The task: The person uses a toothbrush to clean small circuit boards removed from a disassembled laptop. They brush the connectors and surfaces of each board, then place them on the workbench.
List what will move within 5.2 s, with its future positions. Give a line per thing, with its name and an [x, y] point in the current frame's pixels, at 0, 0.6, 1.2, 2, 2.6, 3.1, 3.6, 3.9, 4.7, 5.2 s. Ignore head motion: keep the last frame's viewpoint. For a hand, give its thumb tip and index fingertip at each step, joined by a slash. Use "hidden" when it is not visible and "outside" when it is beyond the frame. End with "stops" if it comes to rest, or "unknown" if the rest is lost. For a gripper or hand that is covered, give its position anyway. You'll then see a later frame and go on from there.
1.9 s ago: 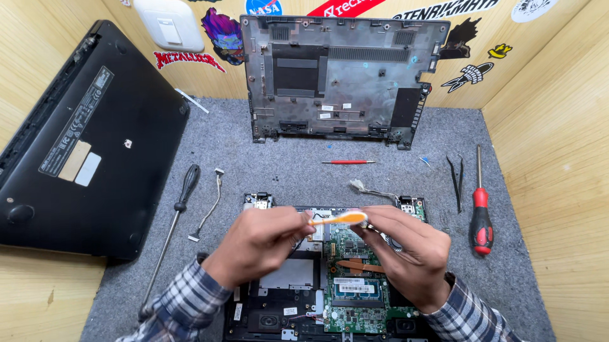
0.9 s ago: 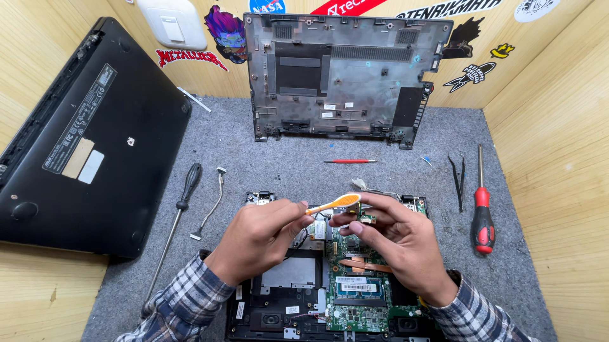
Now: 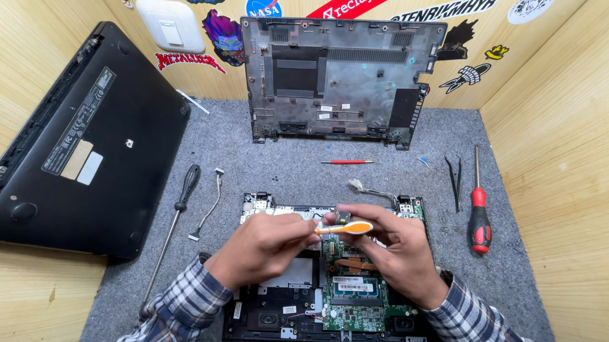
orange and white toothbrush: [329, 230] [328, 241] [321, 238] [313, 221] [318, 218] [320, 224] [315, 218] [317, 219] [312, 210] [321, 221]
small green circuit board with a port: [345, 219] [338, 228] [331, 232] [352, 212] [343, 205] [347, 229] [355, 212] [363, 207] [354, 210] [350, 210]
left hand: [316, 239]/[304, 241] [314, 249]/[291, 252] [307, 247]/[285, 248] [302, 234]/[296, 234] [306, 229]/[302, 228] [305, 234]/[297, 234] [301, 227]/[298, 224] [303, 228]/[300, 224] [297, 221]/[296, 218] [302, 227]/[306, 220]
right hand: [347, 235]/[340, 208] [357, 245]/[336, 220] [340, 251]/[334, 226] [363, 210]/[346, 214] [360, 215]/[339, 198] [356, 226]/[325, 205] [350, 227]/[347, 206] [357, 220]/[361, 199] [353, 223]/[354, 201] [348, 223]/[347, 204]

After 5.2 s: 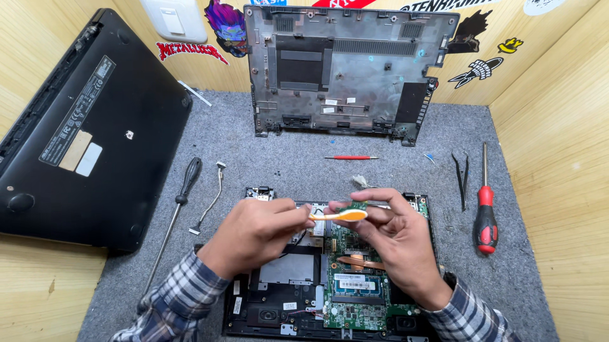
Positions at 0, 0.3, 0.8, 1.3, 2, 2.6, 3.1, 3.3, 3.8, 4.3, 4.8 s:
orange and white toothbrush: [324, 218] [318, 212] [330, 221] [330, 220] [290, 176] [272, 164] [244, 140] [239, 137] [253, 147] [276, 183] [277, 198]
small green circuit board with a port: [353, 207] [361, 204] [359, 212] [351, 211] [366, 194] [371, 185] [325, 191] [316, 183] [297, 167] stops
left hand: [303, 223]/[308, 216] [300, 218]/[300, 213] [307, 225]/[307, 226] [305, 225]/[308, 226] [278, 187]/[274, 186] [262, 175]/[259, 176] [239, 153]/[231, 164] [232, 149]/[224, 162] [247, 159]/[240, 165] [275, 193]/[282, 185] [273, 206]/[271, 210]
right hand: [351, 220]/[351, 200] [356, 217]/[358, 199] [341, 230]/[339, 203] [338, 233]/[335, 206] [368, 201]/[362, 183] [370, 195]/[374, 177] [333, 197]/[321, 184] [310, 171]/[304, 165] [344, 208]/[333, 195] [341, 213]/[337, 205] [335, 216]/[328, 210]

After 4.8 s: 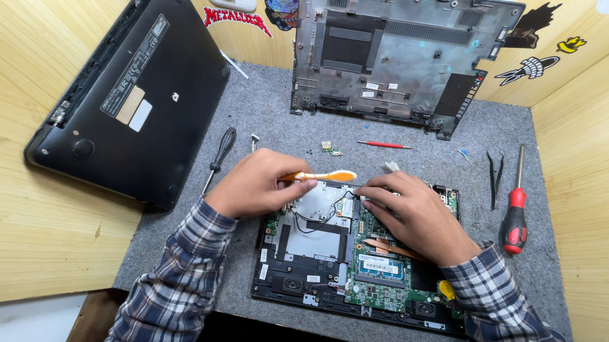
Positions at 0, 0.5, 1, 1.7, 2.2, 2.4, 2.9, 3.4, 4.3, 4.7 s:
orange and white toothbrush: [312, 177] [301, 194] [286, 176] [285, 181] [293, 191] [295, 190] [294, 177] [294, 180] [302, 150] [312, 158]
long green circuit board with connectors: [272, 224] [272, 224] [272, 224] [272, 224] [272, 224] [272, 224] [272, 224] [277, 216] [329, 207] [348, 206]
left hand: [308, 184]/[305, 189] [292, 217]/[287, 206] [274, 207]/[283, 181] [278, 226]/[283, 181] [284, 223]/[276, 184] [285, 221]/[276, 182] [285, 206]/[275, 183] [284, 215]/[280, 185] [317, 187]/[310, 179] [333, 203]/[346, 177]
right hand: [366, 202]/[359, 195] [362, 206]/[355, 194] [367, 200]/[363, 196] [362, 204]/[363, 198] [362, 203]/[364, 198] [363, 203]/[363, 198] [364, 205]/[363, 201] [364, 204]/[364, 200] [359, 211]/[344, 205] [356, 217]/[353, 215]

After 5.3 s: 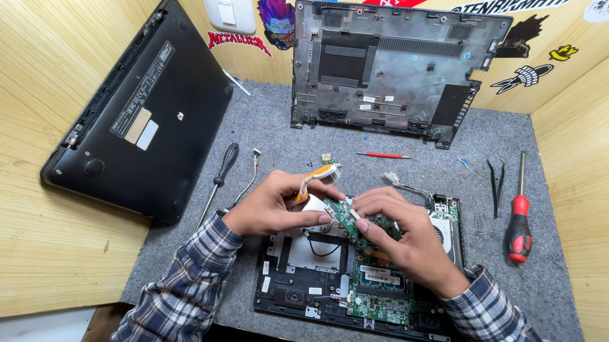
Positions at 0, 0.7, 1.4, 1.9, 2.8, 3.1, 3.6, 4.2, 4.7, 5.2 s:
orange and white toothbrush: [308, 180] [299, 182] [298, 185] [298, 187] [311, 192] [286, 161] [278, 148] [287, 181] [291, 191] [299, 215]
long green circuit board with connectors: [345, 219] [344, 199] [345, 199] [343, 201] [340, 208] [301, 191] [296, 206] [339, 207] [352, 197] [360, 194]
left hand: [331, 221]/[341, 201] [326, 211]/[329, 188] [325, 211]/[321, 191] [325, 203]/[301, 207] [328, 209]/[314, 206] [290, 178]/[294, 177] [294, 181]/[289, 183] [326, 204]/[328, 190] [326, 214]/[327, 189] [330, 206]/[332, 187]
right hand: [357, 223]/[355, 224] [357, 222]/[365, 194] [360, 219]/[365, 193] [363, 217]/[367, 209] [367, 214]/[362, 216] [372, 204]/[365, 199] [362, 217]/[360, 212] [345, 238]/[354, 237] [387, 207]/[383, 211] [389, 200]/[387, 211]

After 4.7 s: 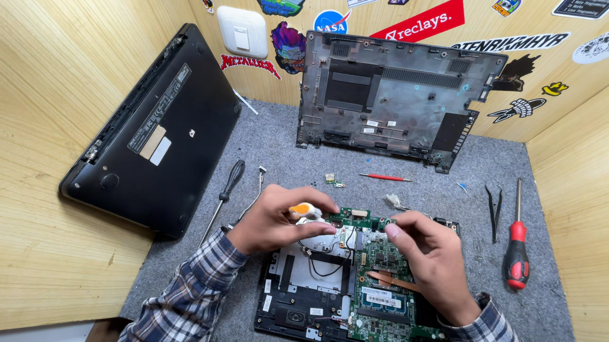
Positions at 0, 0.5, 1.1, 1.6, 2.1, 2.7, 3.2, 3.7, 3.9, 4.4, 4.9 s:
orange and white toothbrush: [299, 211] [305, 234] [310, 219] [292, 189] [303, 206] [309, 216] [326, 197] [353, 225] [350, 217] [344, 207] [354, 221]
long green circuit board with connectors: [359, 219] [364, 216] [359, 227] [350, 222] [363, 233] [371, 231] [391, 210] [398, 208] [396, 207] [388, 210] [385, 207]
left hand: [332, 234]/[334, 210] [336, 227]/[338, 208] [332, 228]/[333, 226] [328, 223]/[329, 225] [335, 242]/[338, 226] [345, 247]/[346, 251] [325, 213]/[329, 213] [337, 226]/[344, 215] [335, 218]/[340, 208] [328, 215]/[339, 200] [334, 228]/[346, 215]
right hand: [390, 229]/[386, 232] [392, 222]/[390, 233] [388, 223]/[390, 261] [383, 223]/[381, 251] [381, 249]/[372, 226] [379, 241]/[385, 223] [396, 220]/[403, 206] [401, 223]/[394, 195] [408, 219]/[395, 200] [413, 216]/[387, 197] [414, 220]/[386, 198]

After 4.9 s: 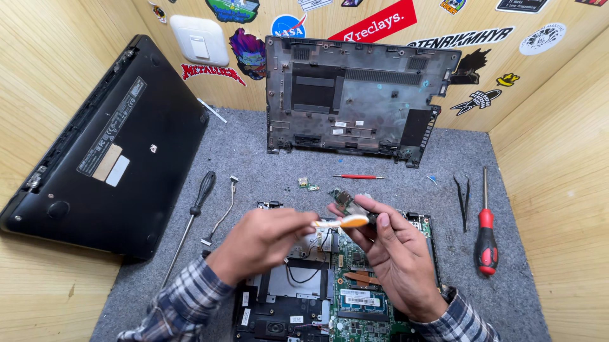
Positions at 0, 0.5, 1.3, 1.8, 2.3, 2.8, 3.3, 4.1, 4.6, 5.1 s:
orange and white toothbrush: [325, 224] [335, 230] [328, 219] [326, 214] [345, 234] [335, 219] [303, 198] [334, 225] [334, 228] [300, 223]
long green circuit board with connectors: [353, 208] [352, 210] [355, 212] [359, 215] [358, 209] [357, 203] [359, 205] [357, 214] [351, 214] [335, 233]
left hand: [306, 233]/[317, 219] [320, 237]/[328, 225] [312, 231]/[322, 219] [311, 225]/[317, 213] [325, 240]/[334, 230] [317, 229]/[325, 219] [298, 214]/[302, 197] [320, 237]/[325, 222] [318, 235]/[324, 222] [309, 232]/[309, 221]
right hand: [381, 218]/[354, 199] [390, 216]/[352, 199] [387, 216]/[356, 200] [394, 212]/[357, 194] [396, 208]/[359, 195] [387, 214]/[362, 193] [375, 222]/[364, 188] [362, 231]/[364, 198] [360, 232]/[360, 196] [340, 246]/[337, 213]

